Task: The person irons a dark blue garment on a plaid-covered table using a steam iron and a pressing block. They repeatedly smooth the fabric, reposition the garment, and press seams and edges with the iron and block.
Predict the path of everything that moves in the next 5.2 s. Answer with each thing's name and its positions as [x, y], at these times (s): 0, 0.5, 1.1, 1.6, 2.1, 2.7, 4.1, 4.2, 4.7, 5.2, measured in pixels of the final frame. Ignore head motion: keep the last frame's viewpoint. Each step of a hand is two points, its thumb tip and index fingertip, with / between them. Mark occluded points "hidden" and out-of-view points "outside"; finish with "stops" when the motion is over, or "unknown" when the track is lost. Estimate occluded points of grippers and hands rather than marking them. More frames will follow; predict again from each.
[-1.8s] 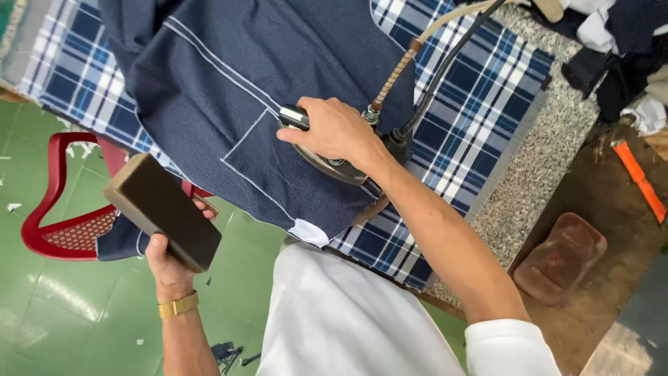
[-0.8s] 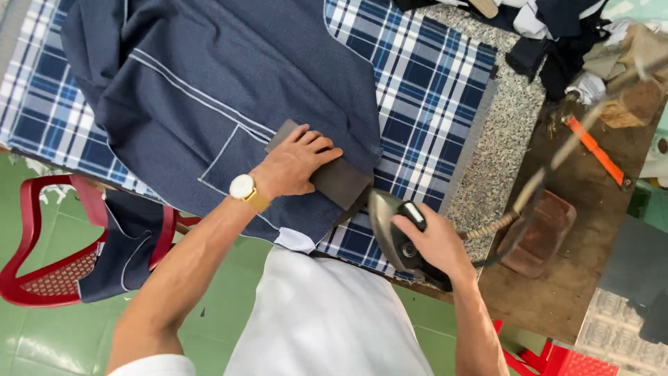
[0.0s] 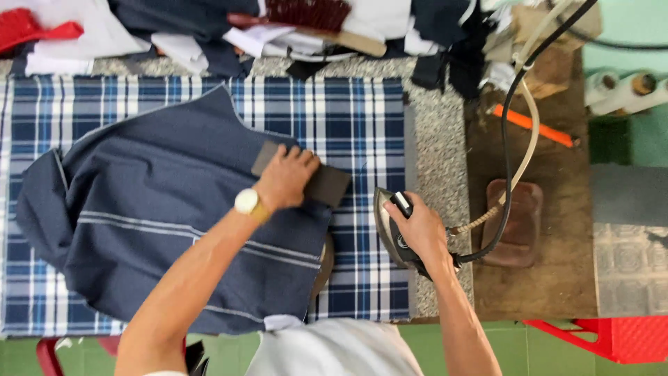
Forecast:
steam iron: [405, 232] [408, 199] [409, 200] [409, 200] [409, 200] [409, 200] [409, 200] [409, 200] [406, 201] [410, 212]
dark rectangular pressing block: [302, 174] [308, 106] stops
large dark blue garment with white edging: [183, 214] [183, 214] [193, 217] [199, 217] [197, 223] stops
left hand: [299, 194]/[318, 161] [332, 175]/[331, 162] [315, 309]/[298, 307] [314, 312]/[310, 316] [259, 296]/[246, 281] [260, 273]/[235, 249] [256, 265]/[240, 238] stops
right hand: [384, 204]/[404, 197] [391, 165]/[411, 161] [307, 219]/[317, 197] [330, 215]/[322, 212] [313, 239]/[309, 222] [269, 275]/[259, 249] [285, 283]/[273, 256] [290, 283]/[278, 258] [402, 201]/[419, 163] [393, 193]/[399, 187]

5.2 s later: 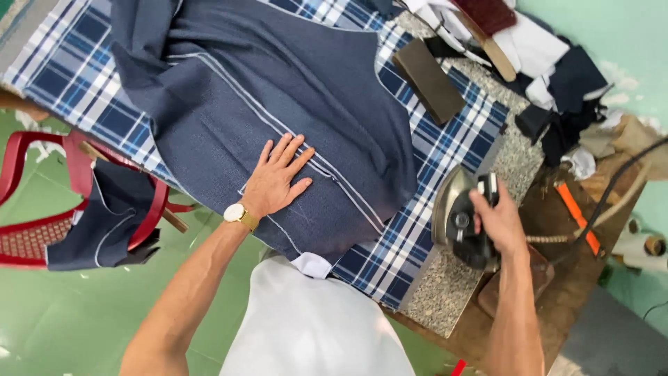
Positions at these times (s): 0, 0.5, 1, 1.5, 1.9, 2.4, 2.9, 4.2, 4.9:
steam iron: [467, 219] [398, 215] [367, 188] [341, 164] [333, 163] [349, 174] [343, 172] [334, 151] [329, 160]
dark rectangular pressing block: [428, 81] [428, 81] [428, 81] [428, 81] [428, 81] [428, 81] [428, 81] [126, 164] [164, 202]
left hand: [312, 181]/[314, 149] [312, 183]/[314, 151] [307, 172]/[301, 138] [244, 160]/[238, 141] [241, 184]/[235, 169] [209, 146]/[205, 131] [366, 87]/[380, 54] [107, 173]/[154, 164] [173, 223]/[175, 188]
right hand: [474, 193]/[479, 192] [375, 205]/[393, 172] [334, 173]/[343, 153] [299, 147]/[308, 128] [287, 146]/[295, 134] [305, 158]/[315, 153] [308, 156]/[315, 147] [281, 139]/[295, 134] [281, 140]/[296, 141]

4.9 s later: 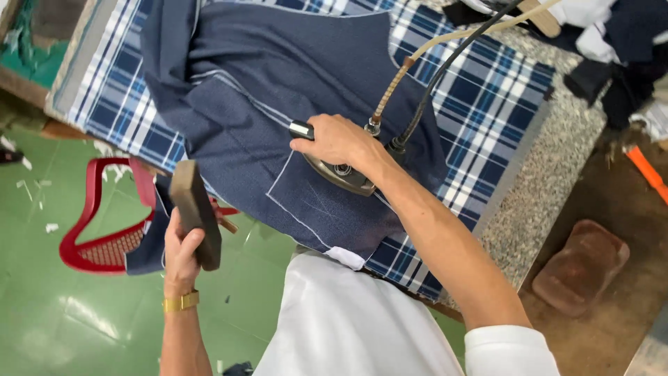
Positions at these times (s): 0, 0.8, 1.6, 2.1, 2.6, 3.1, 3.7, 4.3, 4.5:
steam iron: [344, 157] [452, 287] [614, 284] [625, 282] [612, 284] stops
dark rectangular pressing block: [195, 214] [348, 166] [355, 171] [485, 97] [504, 81] stops
large dark blue garment with white edging: [292, 110] [292, 110] [292, 110] [292, 110] [292, 110] [292, 110] [283, 109] [312, 95] [302, 102]
left hand: [204, 232]/[206, 199] [337, 188]/[366, 158] [340, 194]/[376, 162] [475, 109]/[510, 87] [394, 108]/[401, 95] [381, 119]/[397, 90] [389, 101]/[392, 101] [423, 6]/outside [361, 103]/[363, 76]
right hand: [293, 145]/[310, 142] [445, 260]/[448, 273] [636, 253]/[633, 283] [648, 255]/[640, 277] outside [396, 238]/[396, 231] [362, 254]/[362, 244] [425, 209]/[445, 198] [435, 211]/[460, 202]

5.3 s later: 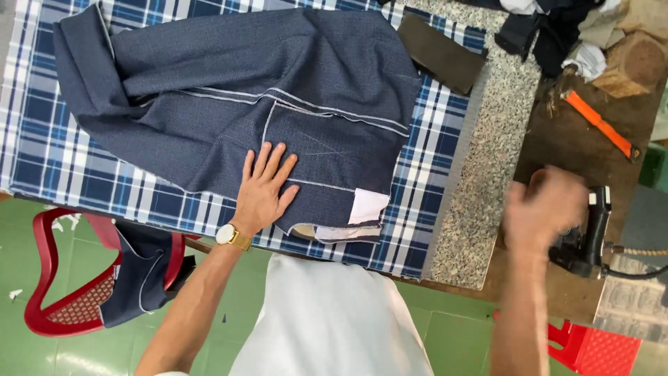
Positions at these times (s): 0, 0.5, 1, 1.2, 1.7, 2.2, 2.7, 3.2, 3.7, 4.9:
steam iron: [577, 230] [565, 229] [482, 229] [396, 202] [310, 173] [266, 156] [367, 195] [529, 262] [556, 237] [556, 236]
large dark blue garment with white edging: [245, 115] [245, 115] [245, 115] [245, 115] [245, 115] [245, 115] [245, 115] [245, 115] [254, 120] [210, 128]
left hand: [298, 186]/[295, 154] [299, 188]/[296, 155] [296, 188]/[294, 156] [298, 188]/[293, 156] [256, 188]/[233, 158] [172, 188]/[171, 179] [226, 200]/[232, 194] [257, 192]/[250, 188] [253, 196]/[250, 197] [348, 94]/[337, 64]
right hand: [512, 181]/[541, 177] [576, 208]/[586, 211] [478, 214]/[489, 199] [369, 203]/[390, 174] [273, 181]/[284, 162] [214, 178]/[235, 166] [319, 206]/[338, 201] [532, 231]/[534, 256] [577, 206]/[571, 235] [354, 247]/[355, 230]

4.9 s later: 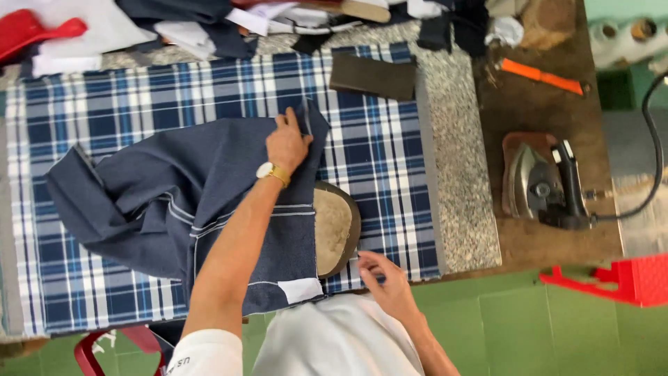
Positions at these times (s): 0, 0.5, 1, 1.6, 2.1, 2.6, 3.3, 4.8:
large dark blue garment with white edging: [204, 209] [194, 201] [109, 231] [237, 211] [223, 209] stops
left hand: [310, 135]/[291, 114] [151, 84]/[154, 72] outside [318, 347]/[317, 329] [232, 267]/[217, 253] [202, 264]/[181, 250] [301, 235]/[284, 201] [317, 275]/[289, 259]
right hand: [364, 268]/[359, 252] [271, 234]/[283, 225] [229, 90]/[205, 68] [355, 165]/[325, 157] [309, 217]/[311, 189] [302, 235]/[303, 195] [304, 241]/[303, 205] [555, 165]/[581, 142]

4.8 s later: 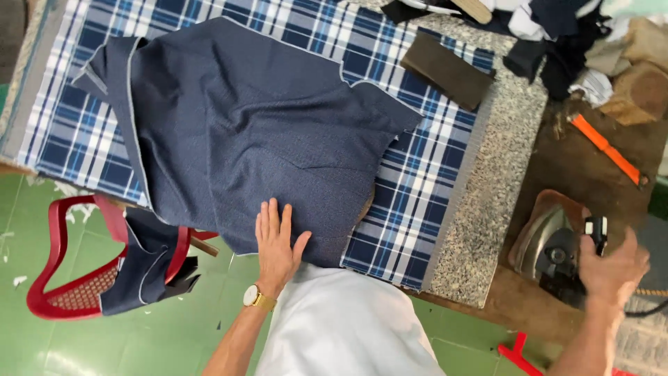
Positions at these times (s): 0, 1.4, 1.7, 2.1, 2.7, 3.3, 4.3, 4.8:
steam iron: [564, 256] [337, 182] [297, 157] [319, 150] [400, 192] [309, 167] [392, 200] [405, 240]
left hand: [308, 232]/[289, 205] [318, 231]/[271, 197] [320, 231]/[274, 198] [320, 232]/[271, 196] [319, 233]/[271, 196] [318, 234]/[270, 200] [275, 202]/[261, 166] [294, 182]/[311, 131]
right hand: [580, 238]/[618, 228] [285, 198]/[302, 168] [244, 174]/[250, 153] [280, 150]/[288, 135] [369, 174]/[389, 160] [259, 171]/[267, 153] [365, 179]/[387, 169] [387, 226]/[403, 210]

